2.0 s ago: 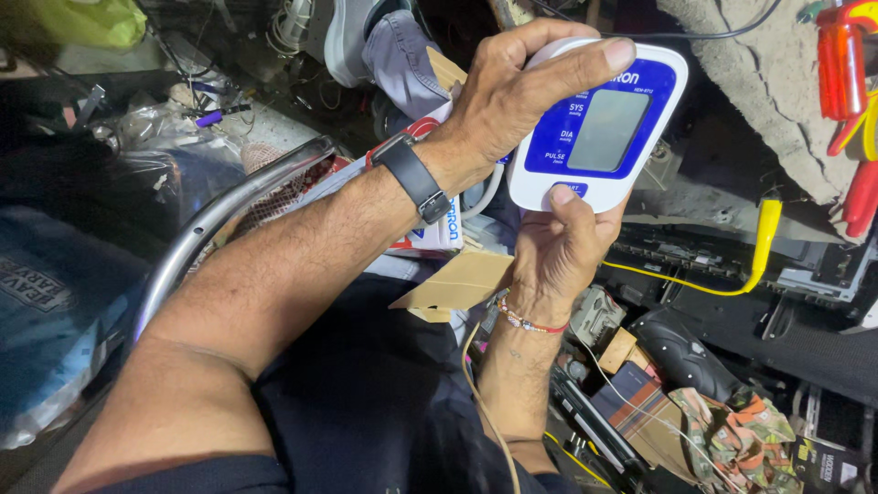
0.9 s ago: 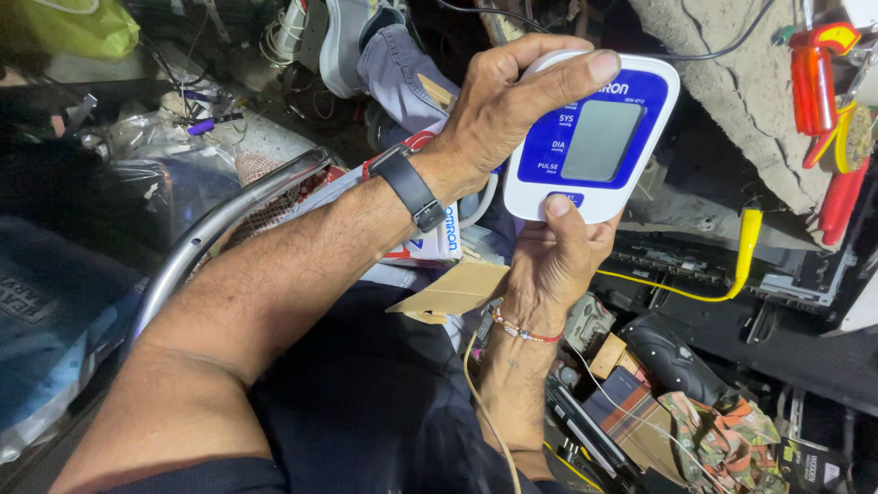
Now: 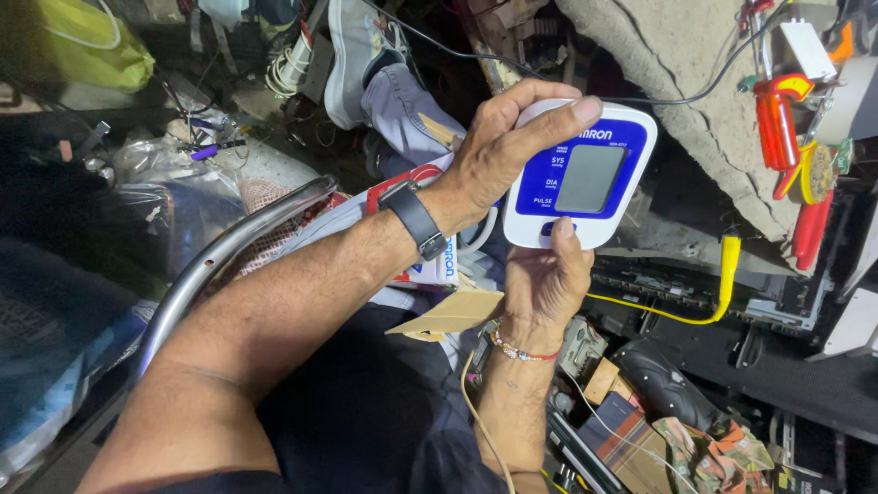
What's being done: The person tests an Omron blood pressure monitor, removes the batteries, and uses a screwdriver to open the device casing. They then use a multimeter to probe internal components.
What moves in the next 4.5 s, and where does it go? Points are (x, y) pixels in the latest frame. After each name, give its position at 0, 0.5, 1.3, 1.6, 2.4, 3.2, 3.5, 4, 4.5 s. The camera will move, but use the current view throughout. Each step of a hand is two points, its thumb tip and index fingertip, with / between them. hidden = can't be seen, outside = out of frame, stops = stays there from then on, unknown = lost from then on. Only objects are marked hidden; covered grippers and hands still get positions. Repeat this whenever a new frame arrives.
white and blue Omron blood pressure monitor: (579, 174) (581, 171) (561, 145) (568, 157) (570, 165) (573, 162) (572, 162) (556, 156) (562, 166)
maroon AA battery: hidden hidden (564, 176) hidden hidden (575, 194) (571, 193) (554, 185) (555, 201)
maroon AA battery: hidden hidden (576, 163) hidden hidden (588, 181) (584, 180) (561, 165) (565, 182)
maroon AA battery: hidden hidden (585, 147) hidden hidden (600, 167) (595, 164) (572, 144) (577, 163)
left hand: (592, 110)/(585, 102) (588, 154)/(585, 88) (553, 79)/(610, 107) (563, 96)/(612, 119) (557, 102)/(609, 125) (573, 94)/(616, 120) (565, 91)/(619, 120) (515, 74)/(578, 90) (521, 92)/(597, 100)
right hand: (567, 219)/(579, 187) (528, 220)/(612, 200) (465, 249)/(563, 190) (485, 247)/(590, 170) (502, 256)/(590, 184) (498, 238)/(588, 174) (482, 254)/(584, 182) (522, 315)/(620, 248) (564, 244)/(639, 186)

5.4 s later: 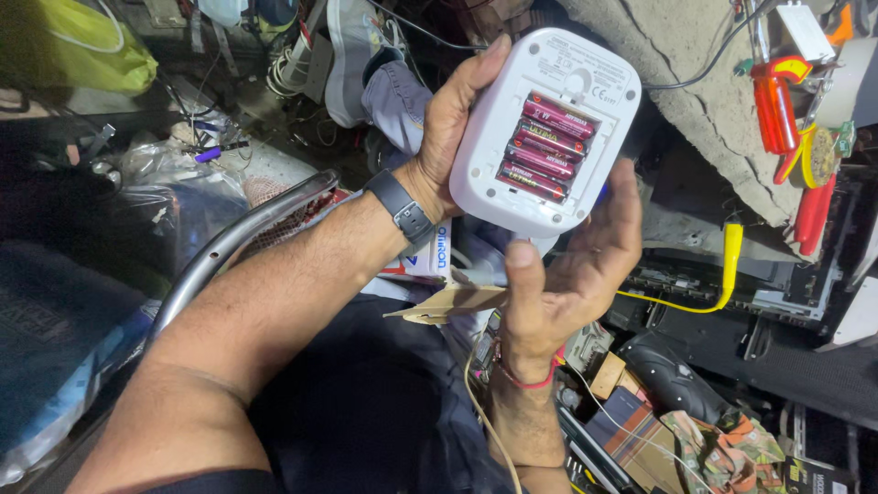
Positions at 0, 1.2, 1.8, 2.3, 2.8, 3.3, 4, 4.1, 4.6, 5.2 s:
white and blue Omron blood pressure monitor: (546, 133) (555, 141) (601, 150) (581, 153) (583, 165) (577, 160) (582, 158) (581, 158) (589, 142) (587, 155)
left hand: (497, 40)/(587, 65) (533, 78)/(599, 98) (544, 85)/(583, 63) (554, 77)/(580, 71) (582, 91)/(572, 99) (574, 78)/(578, 100) (580, 96)/(587, 112) (581, 88)/(583, 109) (585, 112)/(588, 117) (574, 88)/(581, 84)
right hand: (519, 240)/(621, 191) (457, 220)/(577, 139) (618, 190)/(615, 145) (586, 210)/(593, 163) (578, 230)/(585, 178) (559, 226)/(576, 170) (559, 229)/(573, 176) (559, 219)/(568, 178) (574, 212)/(578, 170) (563, 210)/(580, 172)

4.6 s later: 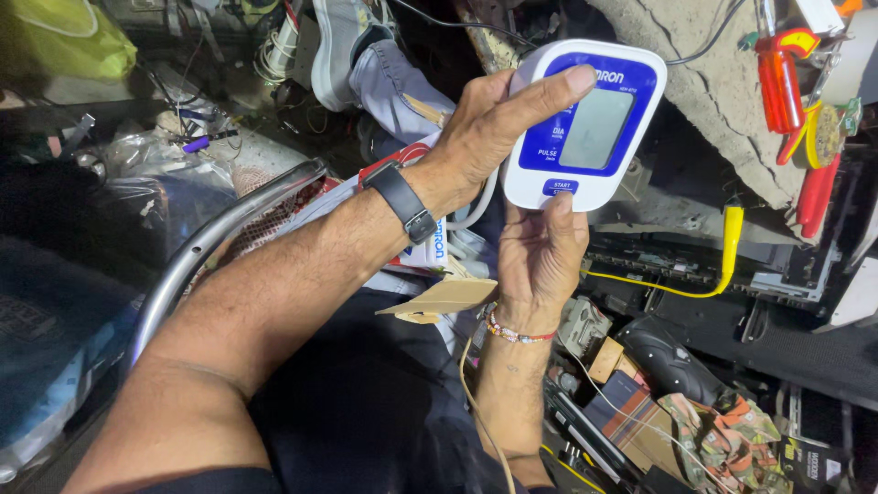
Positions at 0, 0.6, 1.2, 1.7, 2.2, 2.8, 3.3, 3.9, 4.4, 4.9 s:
white and blue Omron blood pressure monitor: (583, 126) (581, 140) stops
left hand: (578, 94)/(582, 100) (568, 69)/(574, 66) (577, 80)/(585, 68) (579, 76)/(585, 70) (578, 94)/(581, 66) (584, 98)/(577, 69) (580, 97)/(577, 69) (570, 97)/(577, 62) stops
right hand: (569, 199)/(572, 156) (557, 197)/(574, 158) (553, 204)/(585, 162) stops

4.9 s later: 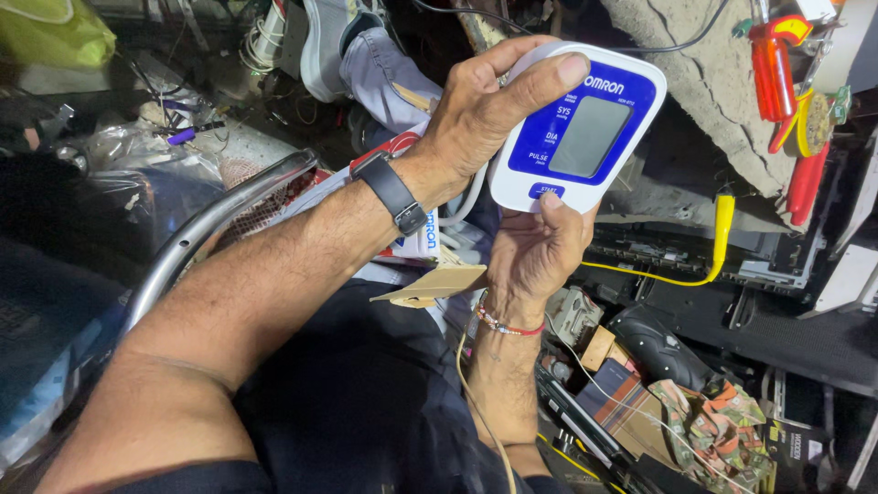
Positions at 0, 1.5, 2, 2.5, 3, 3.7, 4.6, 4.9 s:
white and blue Omron blood pressure monitor: (578, 129) (576, 131) (572, 130) (570, 131) (569, 129) (612, 140) (588, 144) (574, 147)
left hand: (565, 80)/(571, 49) (561, 89)/(565, 49) (557, 80)/(570, 53) (533, 44)/(558, 85) (535, 39)/(566, 60) (567, 193)/(580, 58) (564, 18)/(571, 80) (564, 28)/(557, 102)
right hand: (553, 201)/(582, 149) (546, 199)/(571, 150) (545, 195)/(569, 152) (544, 193)/(569, 150) (547, 195)/(575, 147) (638, 205)/(619, 153) (615, 198)/(600, 149) (604, 193)/(590, 151)

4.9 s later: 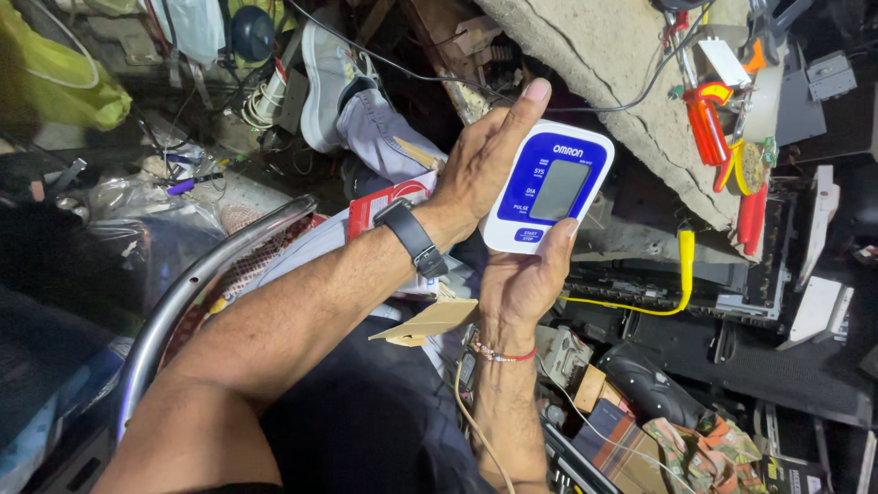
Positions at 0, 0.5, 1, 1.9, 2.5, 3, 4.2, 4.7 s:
white and blue Omron blood pressure monitor: (549, 188) (547, 190) (542, 185) (561, 188) (529, 166) (524, 163) stops
left hand: (535, 94)/(533, 151) (563, 117)/(539, 153) (531, 113)/(537, 150) (541, 169)/(509, 94) (483, 104)/(554, 121) (460, 91)/(535, 95) (500, 114)/(520, 93) (490, 104)/(533, 102)
right hand: (577, 227)/(563, 192) (577, 228)/(562, 191) (592, 237)/(567, 184) (541, 234)/(573, 203) (559, 230)/(570, 225) (554, 217)/(554, 211) (528, 214)/(560, 201) (524, 213)/(540, 186)

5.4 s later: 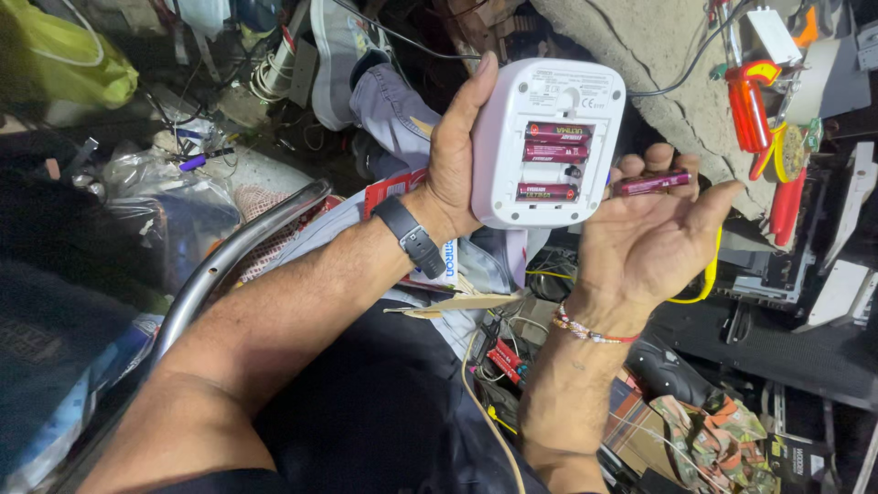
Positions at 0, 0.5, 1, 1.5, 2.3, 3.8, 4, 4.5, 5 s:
white and blue Omron blood pressure monitor: (549, 143) (537, 140) (540, 134) (535, 137) (549, 156) (554, 199) (558, 188) (534, 144) (537, 142)
maroon AA battery: (653, 182) (616, 225) (593, 218) hidden hidden hidden hidden hidden hidden
maroon AA battery: (556, 152) (538, 152) (553, 177) (557, 180) hidden hidden hidden hidden hidden
maroon AA battery: (558, 133) (541, 132) (559, 144) (563, 162) (564, 143) hidden hidden hidden hidden
maroon AA battery: (546, 192) (533, 193) (539, 208) (542, 205) (546, 202) (544, 241) (545, 236) (526, 201) (537, 197)
left hand: (477, 61)/(588, 89) (451, 57)/(572, 75) (474, 84)/(534, 37) (500, 109)/(519, 49) (496, 60)/(587, 96) (554, 112)/(597, 155) (520, 96)/(577, 133) (449, 66)/(528, 86) (467, 94)/(529, 59)
right hand: (741, 189)/(689, 167) (591, 188)/(582, 189) (568, 178)/(578, 158) (617, 155)/(586, 174) (587, 166)/(610, 157) (706, 100)/(735, 86) outside unknown

